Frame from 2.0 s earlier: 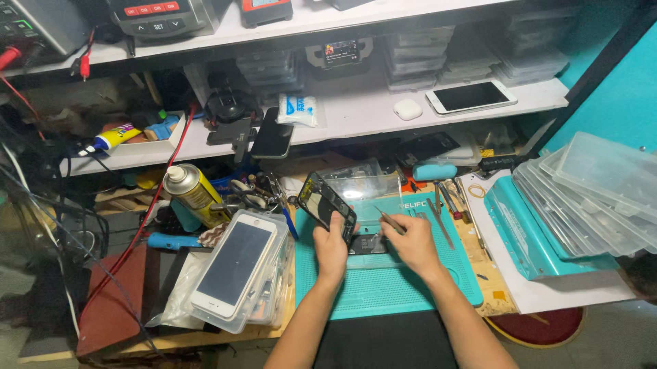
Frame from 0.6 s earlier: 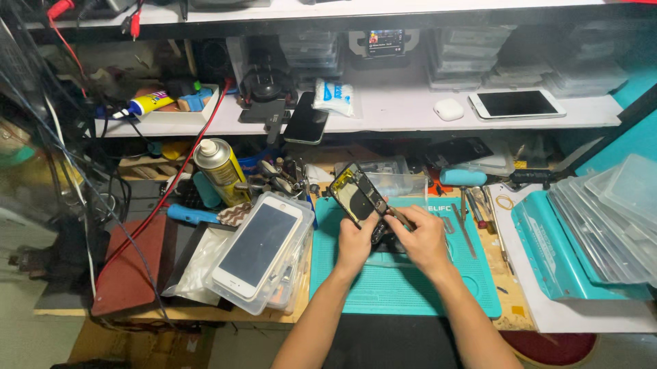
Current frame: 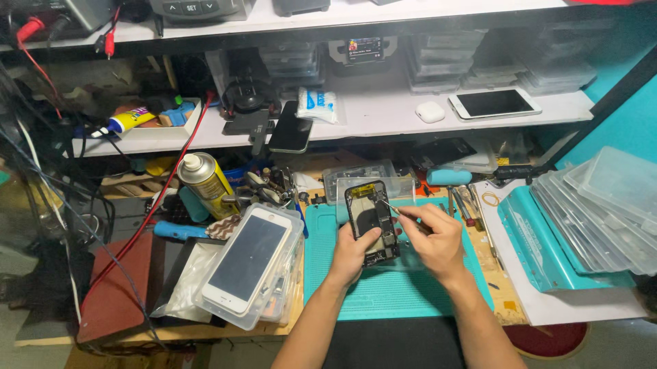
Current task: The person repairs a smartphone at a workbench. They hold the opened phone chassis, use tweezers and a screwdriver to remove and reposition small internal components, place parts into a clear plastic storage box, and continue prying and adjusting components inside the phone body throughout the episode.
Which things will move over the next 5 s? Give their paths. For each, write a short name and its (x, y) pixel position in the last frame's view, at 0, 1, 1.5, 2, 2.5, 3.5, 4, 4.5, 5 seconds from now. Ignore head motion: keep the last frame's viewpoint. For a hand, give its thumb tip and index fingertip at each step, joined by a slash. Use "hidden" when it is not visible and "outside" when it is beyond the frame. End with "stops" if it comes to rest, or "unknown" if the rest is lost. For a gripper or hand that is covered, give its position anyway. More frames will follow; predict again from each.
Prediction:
opened smartphone chassis: (372, 222) (372, 223) (345, 213) (341, 211) (346, 212) (346, 207) (339, 206) (337, 209) (343, 213)
slim brown-handled screwdriver: (409, 220) (409, 223) (404, 235) (426, 214) (436, 238) (423, 247) hidden hidden hidden
dark precision screwdriver: hidden hidden hidden hidden hidden (447, 200) (408, 235) (400, 231) (397, 232)
left hand: (378, 229)/(383, 215) (377, 229)/(383, 214) (352, 214)/(356, 199) (350, 213)/(353, 197) (357, 217)/(363, 205) (371, 229)/(377, 218) (368, 226)/(373, 219) (366, 224)/(369, 216) (367, 224)/(368, 215)
right hand: (403, 218)/(402, 208) (404, 220)/(404, 212) (396, 235)/(394, 227) (422, 215)/(424, 206) (434, 236)/(440, 235) (442, 202)/(453, 204) (396, 237)/(396, 228) (393, 234)/(389, 224) (388, 232)/(386, 224)

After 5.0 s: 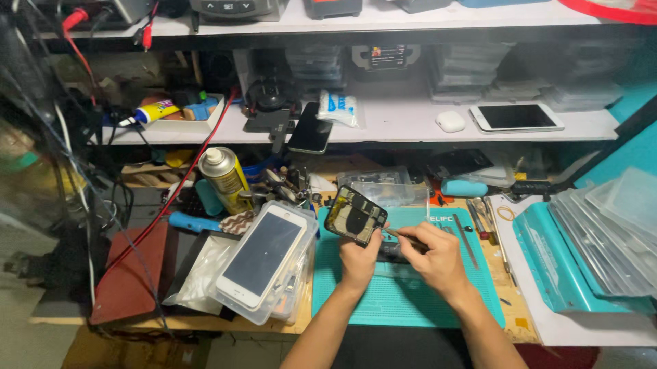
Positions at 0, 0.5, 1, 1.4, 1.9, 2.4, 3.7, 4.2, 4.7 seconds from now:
dark precision screwdriver: (410, 240) (403, 240) (405, 237) (404, 236) (403, 233) (406, 236) (414, 234) (446, 223) (422, 226)
right hand: (401, 240)/(400, 231) (395, 239)/(395, 230) (394, 236)/(392, 228) (393, 235)/(392, 231) (393, 235)/(393, 226) (395, 234)/(393, 227) (402, 236)/(402, 230) (443, 229)/(439, 218) (420, 223)/(418, 227)

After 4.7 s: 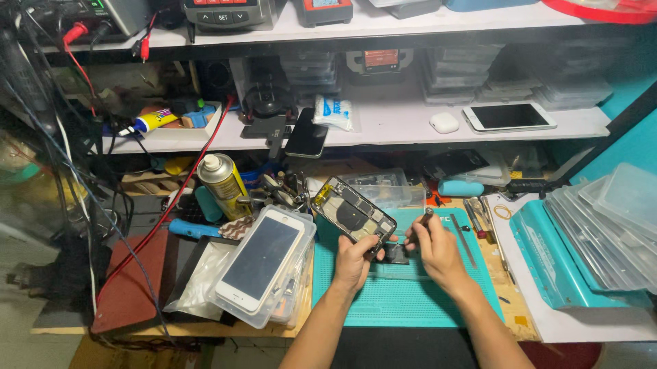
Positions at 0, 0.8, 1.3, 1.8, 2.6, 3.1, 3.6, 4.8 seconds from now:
slim brown-handled screwdriver: (432, 261) (432, 261) (432, 261) (432, 261) (432, 261) (441, 246) (420, 235) (419, 235)
dark precision screwdriver: (419, 228) (413, 229) (470, 217) (457, 244) (457, 226) stops
right hand: (416, 225)/(415, 229) (406, 232)/(404, 217) (456, 214)/(463, 229) (448, 242)/(458, 244) (434, 271)/(447, 270) (448, 267)/(461, 269) (441, 245)/(440, 239) (433, 244)/(434, 237)

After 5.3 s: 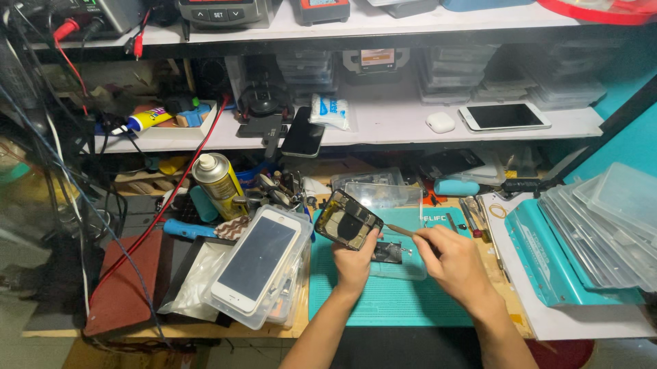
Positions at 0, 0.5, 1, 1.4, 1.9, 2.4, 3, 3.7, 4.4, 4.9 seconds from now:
opened smartphone chassis: (348, 221) (348, 219) (346, 217) (345, 218) (343, 217) (343, 215) (341, 216) (341, 216) (340, 216) (336, 216)
slim brown-handled screwdriver: (411, 235) (398, 226) (399, 226) (398, 227) (398, 225) (397, 225) (396, 225) (399, 225) (422, 219) (433, 212)
left hand: (375, 231)/(375, 227) (368, 228)/(366, 226) (368, 227)/(367, 225) (368, 227)/(366, 225) (367, 226)/(367, 225) (368, 224)/(367, 222) (368, 224)/(366, 222) (369, 223)/(366, 219) (368, 221)/(363, 215) (366, 223)/(365, 220)
right hand: (416, 240)/(418, 236) (386, 226)/(386, 218) (387, 225)/(389, 218) (387, 226)/(384, 223) (388, 222)/(385, 226) (388, 222)/(384, 222) (386, 225)/(383, 217) (389, 226)/(384, 219) (418, 222)/(419, 216) (431, 210)/(426, 209)

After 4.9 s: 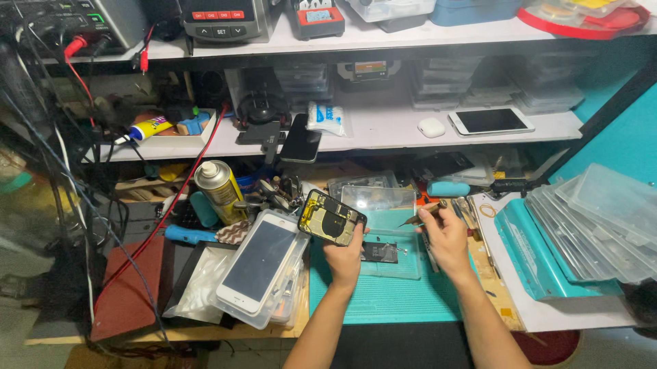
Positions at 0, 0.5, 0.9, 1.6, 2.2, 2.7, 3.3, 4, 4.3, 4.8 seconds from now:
slim brown-handled screwdriver: (425, 213) (406, 221) (439, 221) hidden hidden hidden hidden (430, 231) stops
curved metal tweezers: (430, 253) (430, 253) (430, 253) (430, 252) (423, 243) (430, 241) (400, 220) (401, 232) (399, 230) (398, 235)
right hand: (423, 211)/(418, 210) (402, 215)/(403, 219) (435, 222)/(441, 224) (421, 240)/(427, 234) (420, 243)/(429, 240) (423, 231)/(435, 234) (398, 225)/(395, 213) (393, 235)/(392, 221) (391, 233)/(389, 217) (392, 239)/(389, 222)

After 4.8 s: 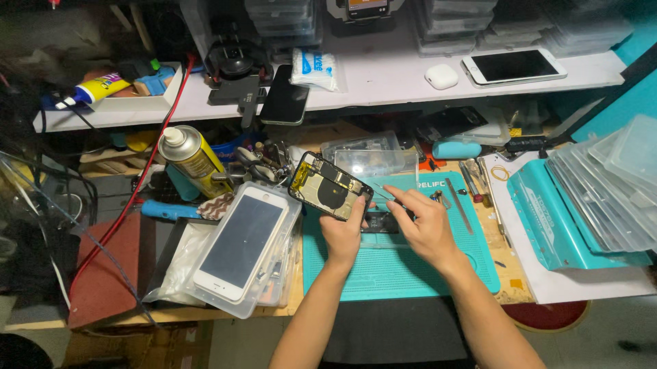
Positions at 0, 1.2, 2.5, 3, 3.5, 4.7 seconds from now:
opened smartphone chassis: (330, 188) (338, 183) (336, 182) (331, 183) (327, 185) (342, 183)
curved metal tweezers: (398, 204) (391, 205) (392, 198) (409, 197) (405, 218) (425, 221)
small black phone component: hidden (368, 180) (373, 179) (394, 192) (387, 216) hidden
left hand: (362, 198)/(365, 195) (372, 199)/(374, 194) (369, 198)/(370, 188) (352, 190)/(354, 178) (353, 192)/(357, 182) (366, 195)/(371, 195)
right hand: (392, 206)/(388, 187) (384, 208)/(379, 189) (392, 203)/(386, 184) (414, 203)/(410, 194) (401, 225)/(398, 213) (438, 206)/(448, 203)

